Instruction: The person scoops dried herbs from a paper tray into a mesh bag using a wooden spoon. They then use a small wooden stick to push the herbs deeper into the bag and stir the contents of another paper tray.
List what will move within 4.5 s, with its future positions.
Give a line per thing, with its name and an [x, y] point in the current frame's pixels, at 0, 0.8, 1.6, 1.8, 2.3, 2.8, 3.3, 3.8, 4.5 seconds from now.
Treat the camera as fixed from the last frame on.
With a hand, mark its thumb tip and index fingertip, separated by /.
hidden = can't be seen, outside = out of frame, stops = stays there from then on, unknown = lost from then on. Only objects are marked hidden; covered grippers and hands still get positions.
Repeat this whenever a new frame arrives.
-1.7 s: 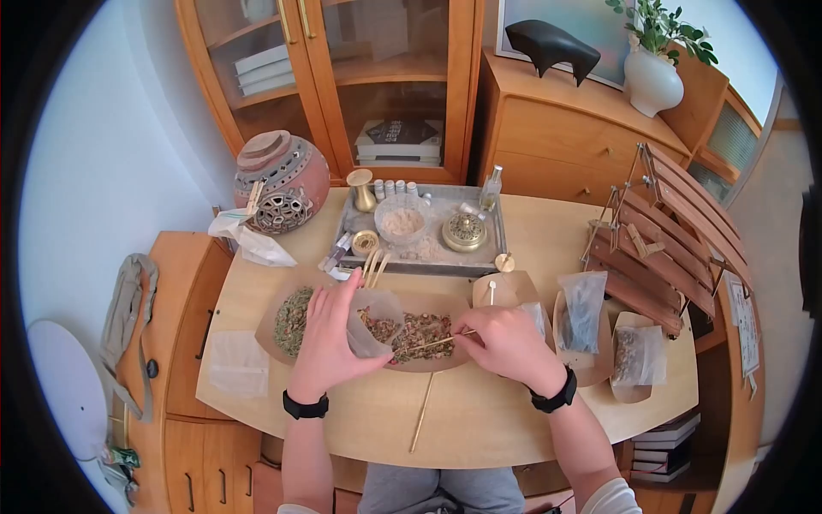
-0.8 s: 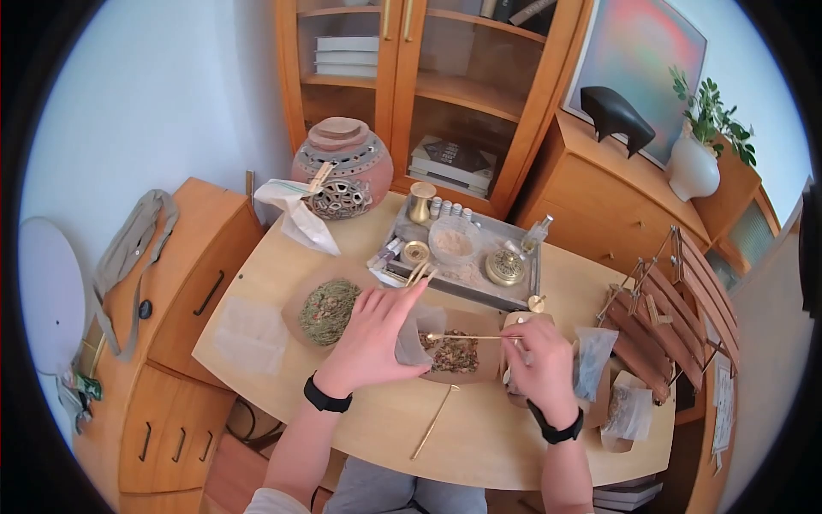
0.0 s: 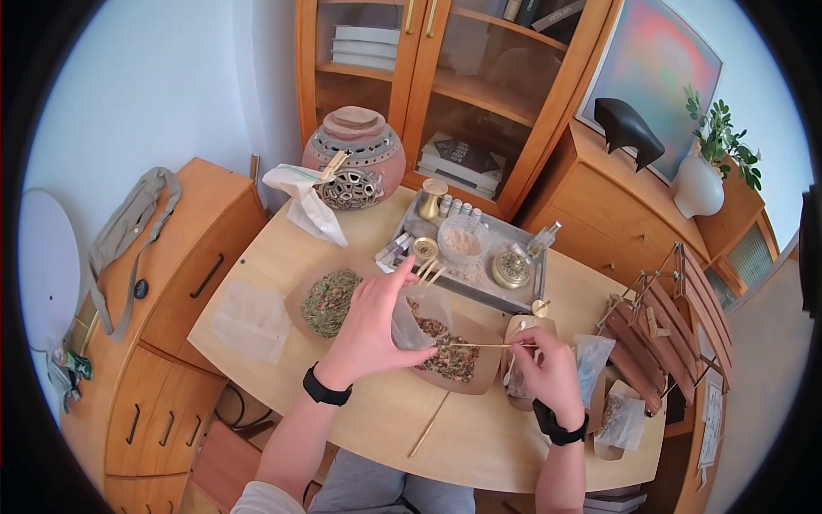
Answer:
translucent mesh bag of dried herbs: [420, 320] [367, 360] [364, 410] [364, 411] [369, 412] [369, 412] [370, 411] [366, 413] [358, 409]
long thin brass spoon: [482, 346] [513, 359] hidden hidden hidden hidden hidden hidden [551, 374]
wooden tongs: [425, 270] [425, 270] [425, 270] [425, 270] [427, 277] [422, 287] [426, 282] [472, 274] [488, 384]
left hand: [427, 349]/[409, 254] [383, 394]/[333, 287] [382, 438]/[322, 348] [383, 440]/[324, 350] [391, 439]/[334, 355] [390, 439]/[334, 356] [390, 437]/[332, 356] [388, 439]/[331, 357] [379, 432]/[320, 347]
right hand: [515, 349]/[517, 343] [545, 369]/[548, 367] [554, 380]/[559, 376] [480, 375]/[479, 361] [395, 315]/[396, 308] [405, 321]/[400, 317] [402, 316]/[404, 313] [463, 321]/[459, 312] [510, 409]/[509, 398]

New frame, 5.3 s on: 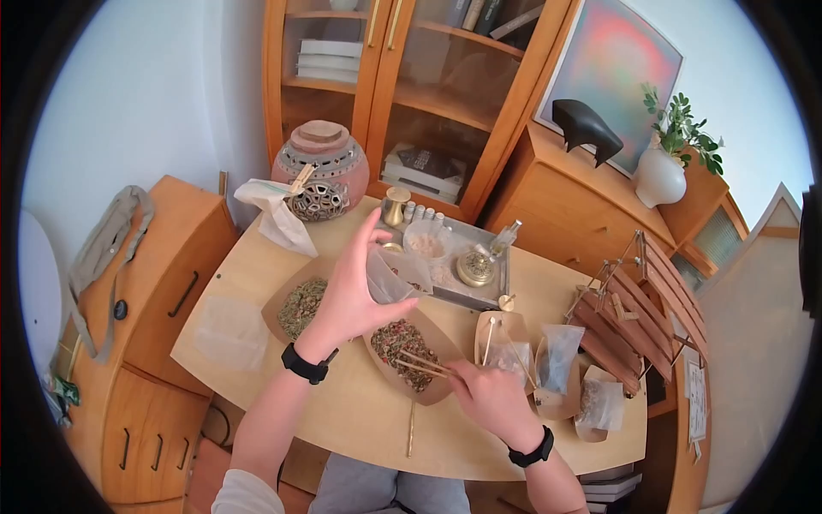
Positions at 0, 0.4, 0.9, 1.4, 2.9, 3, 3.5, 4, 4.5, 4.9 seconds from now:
translucent mesh bag of dried herbs: [396, 276] [384, 285] [385, 304] [384, 292] [388, 302] [382, 290] [374, 282] stops
wooden tongs: [430, 366] [414, 355] [453, 330] [466, 315] [462, 310] [468, 309] [444, 320] [428, 339] [434, 330] [423, 337]
left hand: [413, 302]/[376, 211] [400, 309]/[362, 222] [395, 327]/[384, 239] [396, 320]/[363, 229] [402, 329]/[376, 237] [399, 315]/[361, 229] [386, 296]/[341, 221] stops
right hand: [454, 380]/[453, 368] [436, 370]/[441, 360] [478, 344]/[478, 336] [490, 322]/[489, 317] [481, 323]/[484, 326] [487, 324]/[492, 327] [459, 336]/[466, 328] [454, 348]/[444, 338] [458, 343]/[455, 336] [444, 341]/[446, 340]

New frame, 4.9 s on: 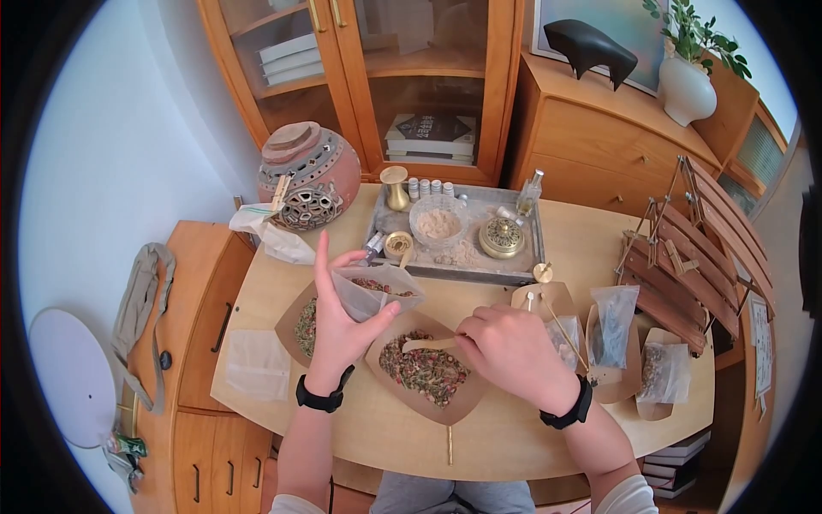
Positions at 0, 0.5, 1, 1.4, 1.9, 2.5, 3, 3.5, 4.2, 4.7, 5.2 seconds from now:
translucent mesh bag of dried herbs: [375, 292] [375, 292] [395, 315] [377, 294] [377, 294] [381, 296] [393, 313] [384, 298] stops
wooden tongs: [437, 343] [440, 346] [451, 307] [471, 334] [432, 352] [453, 335] [452, 306] [461, 347] [422, 363] [438, 378] [438, 344]
right hand: [466, 341]/[470, 338] [472, 343]/[475, 337] [496, 309]/[502, 303] [517, 326]/[519, 324] [461, 349]/[469, 348] [498, 330]/[498, 321] [500, 309]/[503, 303] [489, 345]/[490, 336] [448, 366]/[448, 355] [464, 373]/[461, 362] [468, 345]/[474, 342]

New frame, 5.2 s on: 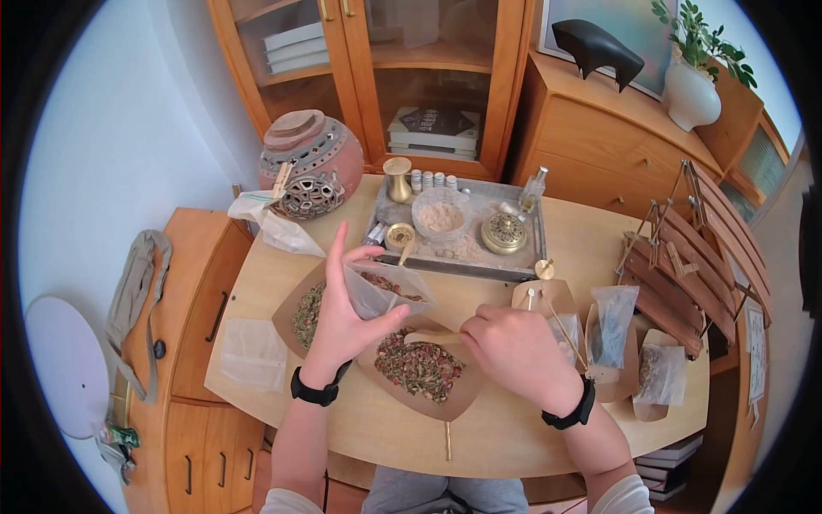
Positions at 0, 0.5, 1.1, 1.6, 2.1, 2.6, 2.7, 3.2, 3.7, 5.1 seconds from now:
translucent mesh bag of dried herbs: [385, 290] [384, 291] [383, 291] [386, 291] [397, 311] [385, 292] [385, 292] [384, 291] [386, 292] [378, 288]
wooden tongs: [439, 338] [460, 334] [434, 355] [444, 338] [445, 305] [466, 338] [455, 337] [418, 354] [445, 344] [441, 344]
left hand: [405, 310]/[342, 222] [404, 310]/[341, 222] [405, 310]/[343, 222] [405, 311]/[343, 222] [419, 333]/[372, 230] [406, 312]/[343, 222] unknown
right hand: [470, 340]/[475, 337] [493, 331]/[500, 335] [464, 351]/[476, 351] [488, 336]/[489, 331] [492, 310]/[495, 307] [504, 329]/[508, 328] [487, 335]/[495, 335] [449, 352]/[452, 349] [490, 337]/[492, 333] [472, 350]/[471, 340]

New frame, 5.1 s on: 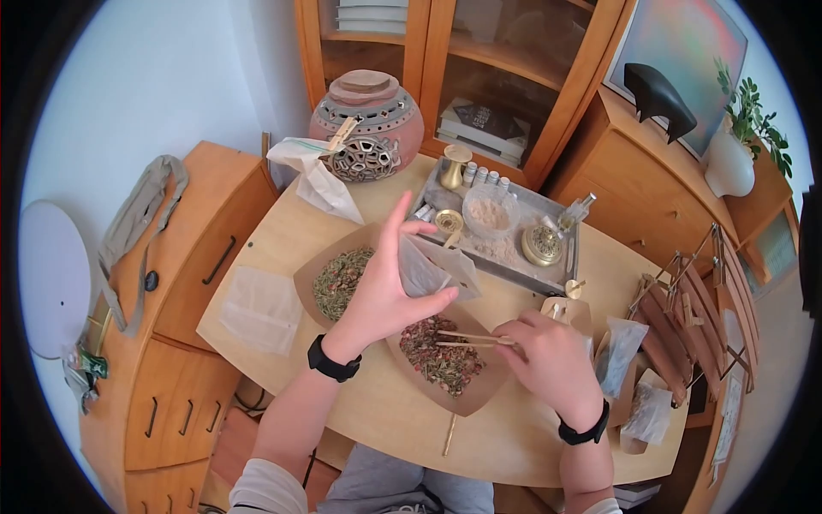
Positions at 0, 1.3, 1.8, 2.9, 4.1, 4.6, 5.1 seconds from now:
translucent mesh bag of dried herbs: [433, 270] [440, 278] [441, 278] [440, 278] [469, 282] [459, 279] [456, 274]
wooden tongs: [475, 339] [524, 338] [531, 320] [526, 319] [579, 305] [555, 321] [549, 322]
paper tray of mixed herbs and red petals: [443, 356] [491, 324] stops
left hand: [452, 292]/[405, 192] [454, 301]/[417, 198] [454, 301]/[413, 197] [449, 298]/[411, 195] [483, 302]/[442, 204] [477, 286]/[425, 200] [472, 289]/[420, 197]
right hand: [504, 351]/[505, 341] [549, 341]/[549, 332] [554, 325]/[555, 320] [549, 324]/[552, 318] [606, 313]/[604, 307] [581, 324]/[578, 323] [578, 323]/[576, 330]

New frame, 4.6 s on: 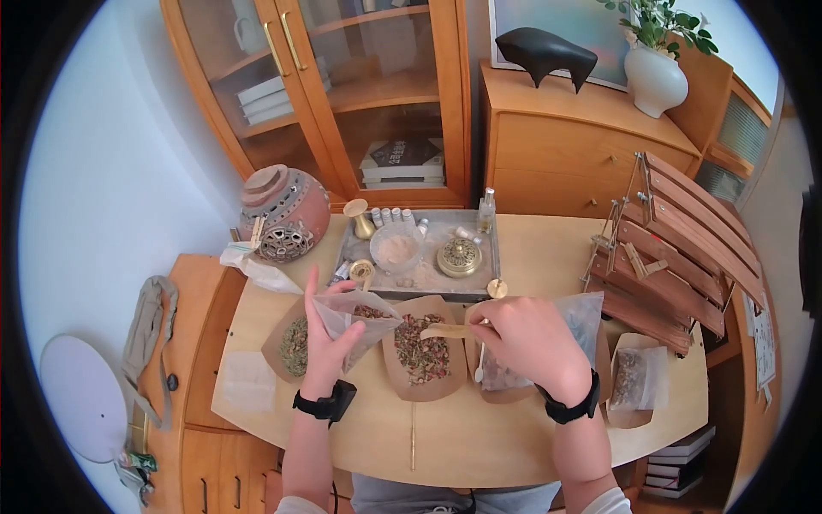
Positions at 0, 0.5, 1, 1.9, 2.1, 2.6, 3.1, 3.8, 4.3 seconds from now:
translucent mesh bag of dried herbs: [356, 320] [350, 318] [351, 317] [355, 323] [355, 324] [355, 321] [357, 321] [356, 320] [379, 331]
wooden tongs: [450, 332] [449, 333] [444, 340] [436, 399] [444, 372] [444, 325] [446, 318] [437, 344] [441, 318]
left hand: [366, 322]/[314, 267] [363, 326]/[307, 267] [363, 326]/[308, 268] [366, 327]/[307, 268] [366, 329]/[308, 270] [367, 328]/[308, 270] [368, 329]/[308, 269] [369, 330]/[308, 269] [394, 347]/[343, 273]
right hand: [478, 328]/[481, 326] [477, 327]/[483, 332] [475, 344]/[481, 346] [455, 451]/[469, 441] [486, 408]/[486, 394] [464, 326]/[470, 325] [478, 316]/[479, 314] [462, 331]/[467, 332] [482, 315]/[483, 311]

